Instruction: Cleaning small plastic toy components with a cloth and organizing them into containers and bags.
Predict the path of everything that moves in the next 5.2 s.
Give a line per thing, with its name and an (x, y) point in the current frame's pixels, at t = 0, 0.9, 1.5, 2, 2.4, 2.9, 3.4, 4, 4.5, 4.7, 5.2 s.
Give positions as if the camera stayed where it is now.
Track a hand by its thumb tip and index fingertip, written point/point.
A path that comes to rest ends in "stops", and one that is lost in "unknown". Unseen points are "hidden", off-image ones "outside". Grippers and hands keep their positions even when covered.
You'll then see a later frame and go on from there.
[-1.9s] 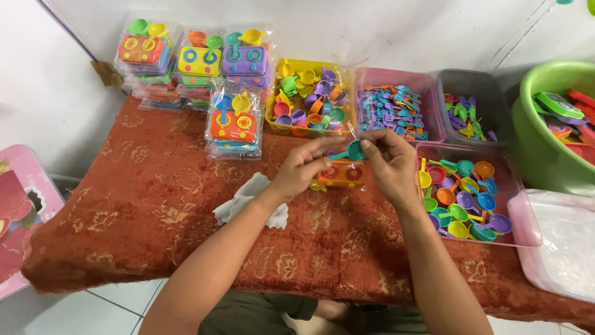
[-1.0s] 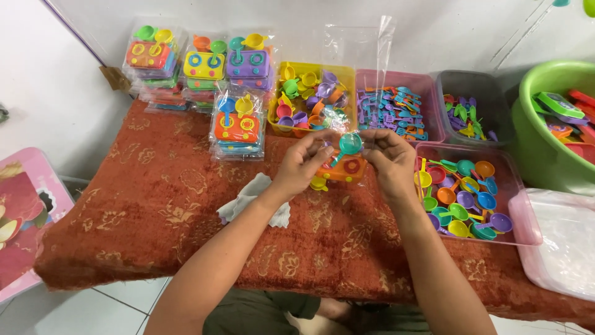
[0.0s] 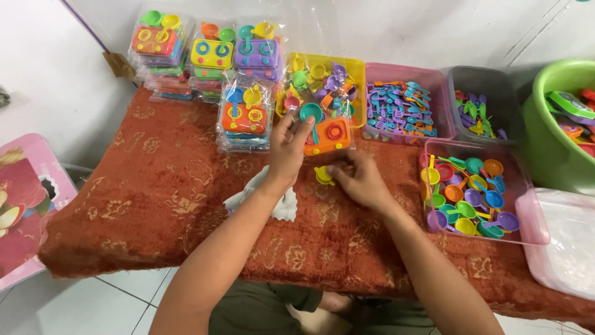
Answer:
clear bag with orange toy stove and teal pan: (324, 128) (342, 148) (358, 167) (357, 168) (357, 168) (354, 162) (348, 153) (352, 159) stops
small yellow toy pot: (324, 175) (446, 61) (455, 60) (449, 76) (437, 87) (372, 138) (361, 138) (366, 151) stops
left hand: (311, 121)/(309, 109) (344, 150)/(342, 132) (357, 172)/(357, 153) (356, 170)/(357, 153) (356, 170)/(356, 154) (354, 165)/(355, 143) (353, 160)/(348, 130) (358, 164)/(354, 137) (356, 153)/(353, 137) (353, 150)/(350, 140) (336, 132)/(340, 130)
right hand: (328, 169)/(328, 155) (446, 50)/(457, 52) (427, 67)/(434, 55) (421, 82)/(429, 63) (424, 79)/(428, 77) (431, 66)/(434, 50) (366, 133)/(376, 107) (365, 139)/(373, 128) (360, 142)/(370, 129) (369, 136)/(372, 129) (374, 135)/(378, 130)

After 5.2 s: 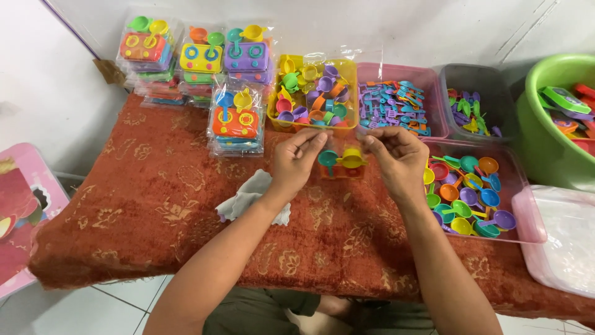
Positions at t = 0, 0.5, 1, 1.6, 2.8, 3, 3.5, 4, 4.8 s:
clear bag with orange toy stove and teal pan: (341, 162) (338, 159) (335, 153) (335, 154) (325, 120) (264, 96) (232, 107) (247, 112) (242, 111)
small yellow toy pot: (352, 158) (349, 157) (346, 152) (346, 154) (335, 104) (272, 76) (241, 91) (244, 99) (240, 95)
left hand: (325, 134)/(330, 132) (319, 133)/(313, 121) (326, 137)/(322, 124) (325, 141)/(322, 139) (309, 129)/(302, 107) (244, 94)/(242, 79) (210, 101)/(199, 84) (253, 108)/(247, 94) (248, 98)/(231, 77)
right hand: (364, 137)/(369, 131) (368, 137)/(383, 127) (358, 141)/(367, 128) (358, 143)/(362, 138) (358, 143)/(375, 113) (356, 145)/(371, 115) (349, 150)/(363, 120) (343, 154)/(356, 122) (342, 154)/(353, 123)

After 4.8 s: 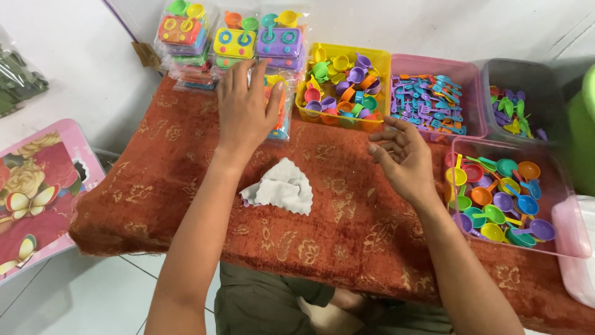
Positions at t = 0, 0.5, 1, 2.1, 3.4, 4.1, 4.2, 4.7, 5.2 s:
clear bag with orange toy stove and teal pan: (276, 96) (278, 81) stops
small yellow toy pot: (275, 80) (291, 67) stops
white and purple cloth: (280, 187) (325, 186) (368, 156) (377, 148) (356, 115) (421, 104) (424, 102) (406, 100) (389, 108)
yellow toy stove with blue burners: hidden hidden hidden outside (360, 126) (374, 124) (372, 126) (366, 138) (356, 135)
left hand: (280, 85)/(265, 62) (316, 183)/(309, 177) (319, 122)/(343, 134) (341, 132)/(352, 129) (354, 110)/(351, 109) (380, 141)/(384, 113) (376, 140)/(383, 118) (367, 129)/(370, 107) (354, 118)/(365, 104)
right hand: (371, 148)/(385, 116) (394, 138)/(407, 116) (594, 122)/outside outside (403, 111)/(367, 123) (372, 127)/(391, 121) (377, 128)/(395, 123) (381, 127)/(376, 129) (375, 144)/(372, 150)

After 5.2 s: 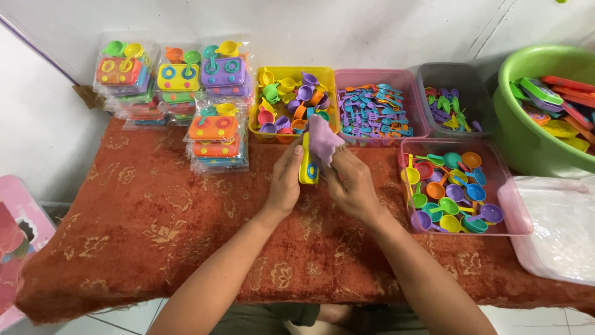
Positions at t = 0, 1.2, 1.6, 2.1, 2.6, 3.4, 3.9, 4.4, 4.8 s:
white and purple cloth: (324, 140) (302, 151) (294, 157) (301, 156) (306, 147) (317, 142) stops
yellow toy stove with blue burners: (308, 160) (288, 155) (290, 149) (296, 170) (302, 169) (312, 166) (318, 162) (310, 158) (315, 168)
left hand: (302, 145)/(312, 129) (281, 136)/(296, 140) (282, 139)/(298, 137) (285, 141)/(305, 139) (292, 141)/(314, 144) (311, 149)/(311, 131) (320, 160)/(313, 129) (304, 153)/(310, 131) (310, 150)/(333, 157)
right hand: (328, 165)/(326, 171) (313, 176)/(292, 171) (307, 177)/(283, 167) (327, 164)/(305, 160) (315, 166)/(297, 153) (325, 162)/(313, 138) (328, 157)/(318, 132) (320, 159)/(312, 133) (325, 154)/(310, 141)

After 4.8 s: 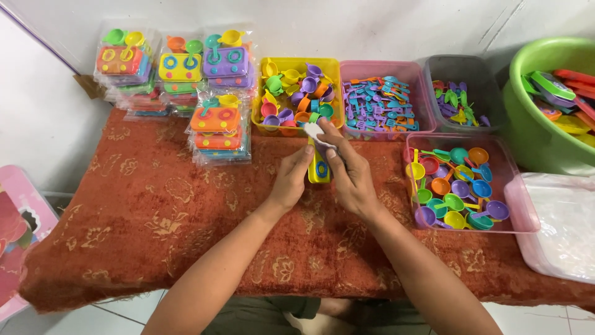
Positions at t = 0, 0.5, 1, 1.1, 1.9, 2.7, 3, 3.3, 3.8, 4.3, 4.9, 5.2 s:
white and purple cloth: (318, 137) (310, 139) (299, 148) (304, 144) (301, 150) (293, 156) (295, 155) (305, 150) (303, 141) (314, 140) stops
yellow toy stove with blue burners: (318, 162) (301, 156) (288, 146) (294, 148) (295, 137) (288, 139) (297, 160) (304, 178) (304, 169) (317, 160) (320, 166) (313, 163)
left hand: (314, 144)/(336, 151) (289, 135)/(308, 146) (270, 127)/(289, 128) (278, 127)/(300, 129) (286, 138)/(307, 132) (276, 134)/(298, 138) (280, 135)/(304, 139) (284, 138)/(303, 138) (306, 145)/(318, 141) (326, 158)/(316, 122) (314, 145)/(332, 149) (306, 139)/(323, 150)
right hand: (328, 148)/(313, 135) (327, 152)/(313, 139) (311, 166)/(298, 147) (318, 161)/(306, 139) (305, 171)/(291, 151) (293, 183)/(279, 166) (294, 185)/(277, 167) (303, 175)/(288, 155) (313, 164)/(298, 141) (332, 150)/(318, 127) (330, 152)/(317, 132) (318, 159)/(309, 141)

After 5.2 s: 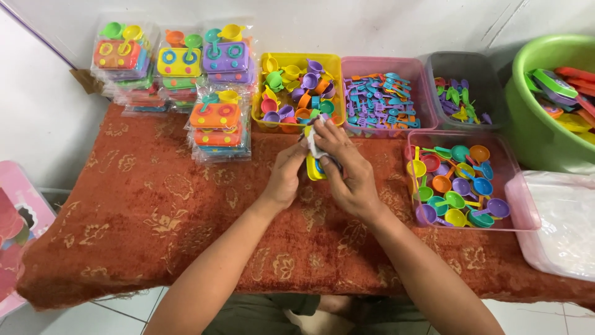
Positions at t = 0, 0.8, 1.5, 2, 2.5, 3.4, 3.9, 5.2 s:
white and purple cloth: (317, 139) (306, 145) (297, 151) (302, 147) (303, 150) (307, 150) (310, 149) (306, 145)
yellow toy stove with blue burners: (314, 160) (305, 164) (286, 142) (296, 158) (299, 168) (294, 151) (308, 168) (300, 156)
left hand: (307, 135)/(324, 147) (298, 132)/(315, 143) (280, 131)/(288, 129) (285, 139)/(299, 134) (294, 135)/(306, 136) (287, 128)/(303, 133) (306, 138)/(321, 145) (292, 133)/(305, 137)
right hand: (319, 156)/(311, 138) (313, 158)/(302, 141) (293, 178)/(281, 164) (303, 166)/(291, 149) (308, 165)/(294, 153) (307, 165)/(299, 165) (317, 153)/(308, 152) (313, 155)/(304, 143)

